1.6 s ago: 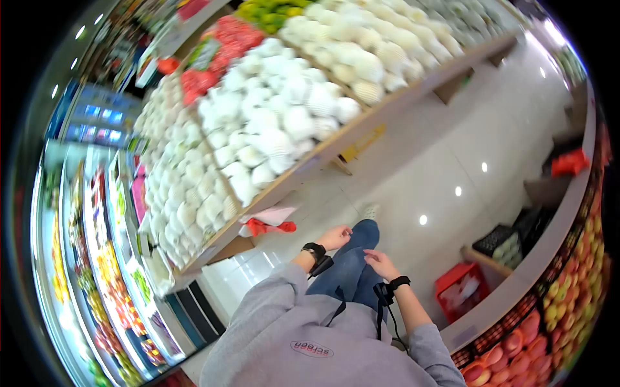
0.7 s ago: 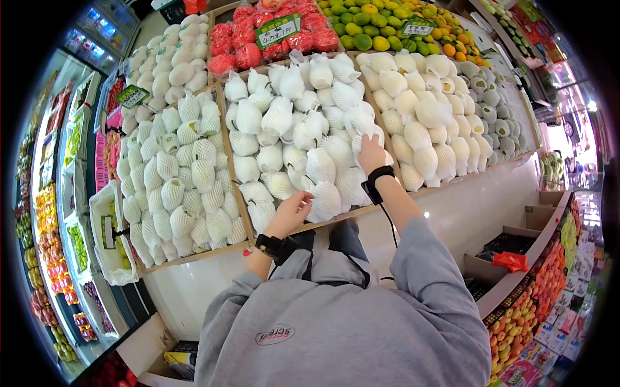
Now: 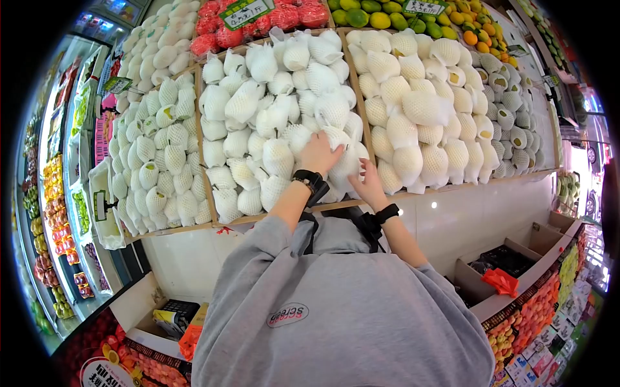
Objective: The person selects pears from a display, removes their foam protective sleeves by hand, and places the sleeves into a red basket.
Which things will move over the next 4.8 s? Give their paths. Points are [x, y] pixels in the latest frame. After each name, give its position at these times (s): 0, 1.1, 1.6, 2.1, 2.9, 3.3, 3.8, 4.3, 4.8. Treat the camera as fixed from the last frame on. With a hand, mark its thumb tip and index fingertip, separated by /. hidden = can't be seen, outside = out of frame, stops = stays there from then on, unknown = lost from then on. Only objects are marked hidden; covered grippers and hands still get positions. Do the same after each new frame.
yellow pear: [334, 141] [334, 136] [325, 140] [294, 174] [312, 166] [287, 226] [293, 225] [289, 225] [286, 211]
white foam net sleeve: [334, 141] [336, 135] [322, 144] [281, 183] [234, 198] [231, 216] [246, 214] [242, 211] [226, 211]
white tissue wrapper: hidden hidden [317, 125] [277, 145] [241, 171] [245, 200] [267, 199] [266, 201] [242, 182]
left hand: [342, 148]/[322, 137] [349, 137]/[318, 122] [331, 150]/[304, 130] [284, 192]/[270, 148] [197, 209]/[215, 173] [216, 214]/[240, 181] [241, 198]/[243, 183] [227, 203]/[232, 203] [205, 208]/[214, 200]
right hand: [350, 177]/[361, 159] [352, 135]/[350, 135] [344, 141]/[345, 126] [299, 167]/[294, 154] [310, 150]/[262, 153] [268, 245]/[250, 217] [275, 241]/[254, 213] [270, 238]/[253, 211] [262, 223]/[249, 200]

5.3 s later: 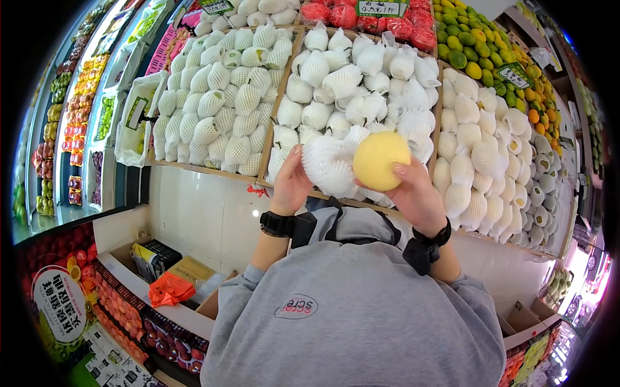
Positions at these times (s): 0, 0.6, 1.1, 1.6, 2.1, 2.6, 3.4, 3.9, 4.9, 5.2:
yellow pear: [382, 161] [370, 162] [427, 151] [395, 157] [384, 156] [377, 158] [378, 172] [409, 179] [450, 184] [460, 185]
white foam net sleeve: [329, 165] [331, 179] [297, 143] [303, 120] stops
white tissue wrapper: [356, 141] [356, 140] [393, 167] [362, 156] [346, 150] [349, 157] [351, 173] [360, 178] [410, 181] [399, 167]
left hand: [293, 152]/[310, 141] [301, 166]/[315, 163] [271, 142]/[282, 137] [364, 172]/[364, 152] [353, 161]/[358, 151] [348, 170]/[350, 159] [345, 159]/[351, 157] [328, 154]/[344, 154] [379, 186]/[385, 180] [377, 174]/[388, 163]
right hand: [395, 165]/[377, 145] [391, 155]/[366, 146] [449, 151]/[429, 136] [417, 155]/[395, 141] [397, 157]/[384, 143] [370, 167]/[388, 143] [378, 178]/[381, 156] [418, 187]/[408, 158] [443, 188]/[454, 178] [463, 187]/[460, 176]

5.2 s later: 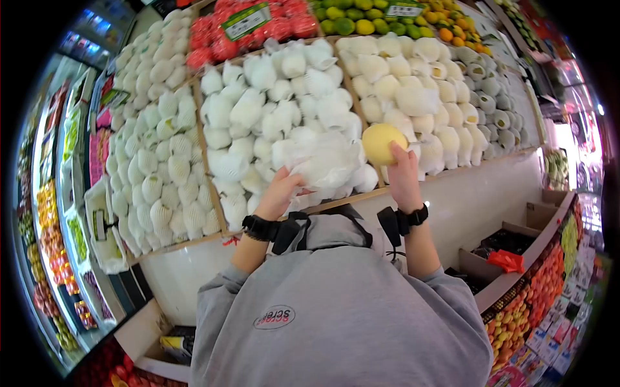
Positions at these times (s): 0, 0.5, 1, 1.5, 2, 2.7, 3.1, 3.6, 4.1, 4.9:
yellow pear: [384, 144] [337, 153] [273, 156] [292, 173] [305, 191] [331, 178] [324, 168] [257, 199] [281, 190] [309, 198]
white foam net sleeve: [232, 161] [232, 161] [232, 161] [232, 161] [232, 161] [232, 160] [247, 168] [260, 236] [297, 229] [311, 224]
white tissue wrapper: [322, 161] [312, 164] [270, 153] [286, 171] [302, 189] [330, 176] [324, 168] [257, 197] [280, 188] [307, 191]
left hand: [303, 179]/[311, 163] [276, 160]/[297, 152] [284, 174]/[281, 149] [268, 179]/[285, 164] [285, 185]/[301, 182] [242, 178]/[237, 149] [238, 174]/[238, 171] [246, 234]/[254, 232] [276, 233]/[283, 228] [301, 223]/[303, 214]
right hand: [387, 145]/[381, 136] [334, 155]/[331, 136] [312, 174]/[320, 105] [290, 201]/[294, 161] [297, 212]/[293, 164] [334, 156]/[326, 160] [334, 148]/[320, 149] [254, 171]/[240, 184] [287, 167]/[277, 171] [309, 205]/[302, 199]

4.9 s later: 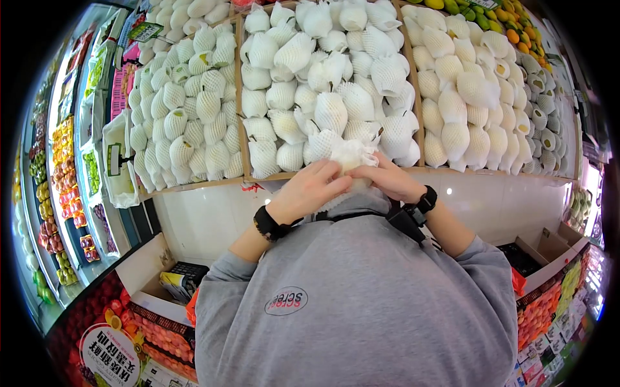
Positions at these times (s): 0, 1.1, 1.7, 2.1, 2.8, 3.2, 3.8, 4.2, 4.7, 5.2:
yellow pear: [353, 163] [356, 147] [353, 136] [361, 154] [370, 181] [370, 173] [370, 191] [317, 174] [284, 146] [296, 138]
white foam net sleeve: [347, 191] [354, 154] [346, 144] [356, 175] [369, 197] [377, 183] [372, 199] [313, 178] [277, 147] [291, 138]
white tissue wrapper: [353, 155] [365, 134] [361, 128] [368, 124] [366, 147] [371, 140] [366, 161] [313, 146] [281, 131] hidden
left hand: [339, 189]/[343, 180] [339, 172]/[340, 132] [362, 164]/[338, 108] [360, 181]/[352, 125] [357, 165]/[364, 139] [353, 143]/[367, 134] [361, 166]/[372, 161] [296, 163]/[295, 154] [290, 140]/[277, 135] [309, 128]/[285, 123]
right hand: [352, 172]/[345, 162] [361, 146]/[353, 133] [355, 158]/[363, 134] [371, 160]/[373, 127] [397, 142]/[398, 128] [396, 178]/[404, 164] [387, 166]/[378, 146] [316, 186]/[311, 164] [302, 178]/[307, 150] [377, 134]/[375, 128]

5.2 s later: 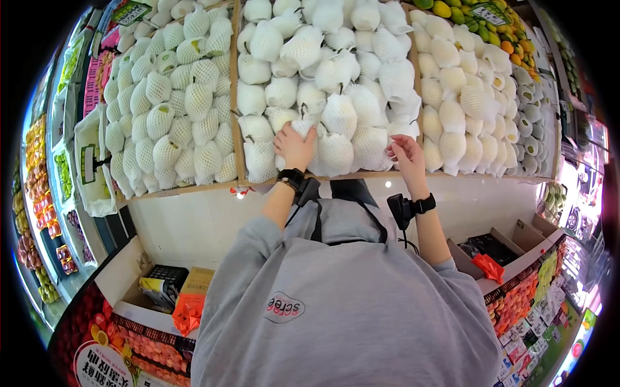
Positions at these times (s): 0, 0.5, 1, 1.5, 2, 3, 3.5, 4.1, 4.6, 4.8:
pear in white net and tissue: [397, 82] [398, 79] [399, 95] [402, 100] stops
pear in white foam net: [301, 48] [301, 48] [301, 48] [307, 40] [255, 77] [270, 142] hidden hidden hidden hidden
pear in white net and tissue: [265, 42] [265, 42] [265, 42] [265, 42] [265, 42] [274, 31] [281, 89] [297, 94] [293, 99] [293, 99]
pear in loose white wrapping: [337, 72] [337, 72] [337, 72] [337, 72] [337, 72] [337, 72] [337, 72] [337, 65] [345, 54] [279, 77]
left hand: [316, 131]/[288, 124] [350, 123]/[333, 99] [353, 122]/[341, 101] [320, 56]/[306, 29] [272, 90]/[243, 70] [272, 153]/[258, 131] [291, 128]/[272, 96] [300, 103]/[285, 90] [257, 97]/[252, 87] [255, 87]/[260, 78]
right hand: [393, 145]/[391, 138] [389, 77]/[414, 73] [392, 104]/[414, 88] [409, 108]/[425, 96] [352, 114]/[357, 98] [258, 44]/[287, 26] [276, 105]/[301, 80] [317, 73]/[354, 59] [333, 50]/[352, 51] [277, 83]/[292, 64]

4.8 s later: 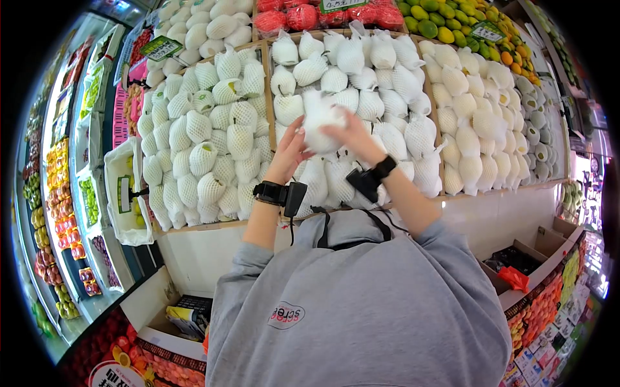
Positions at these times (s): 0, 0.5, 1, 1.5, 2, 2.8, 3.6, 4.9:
pear in loose white wrapping: [322, 122] [289, 131] [299, 138] [297, 147] stops
pear in white net and tissue: [351, 56] [351, 56] [351, 56] [351, 56] [351, 56] [351, 56] [343, 44] [345, 44]
pear in white net and tissue: [408, 53] [408, 53] [408, 53] [408, 53] [408, 53] [406, 48] [414, 75] [390, 109]
left hand: [303, 132]/[304, 123] [301, 138]/[282, 126] [315, 147]/[292, 138] [294, 132]/[280, 127] [314, 80]/[303, 59] [334, 62]/[316, 50] [359, 61]/[335, 44] [371, 113]/[357, 101]
right hand: [323, 129]/[331, 109] [364, 158]/[370, 137] [414, 161]/[417, 146] [421, 96]/[422, 86] [417, 124]/[416, 112] [400, 58]/[408, 40] [420, 68]/[427, 65] [392, 99]/[401, 96]

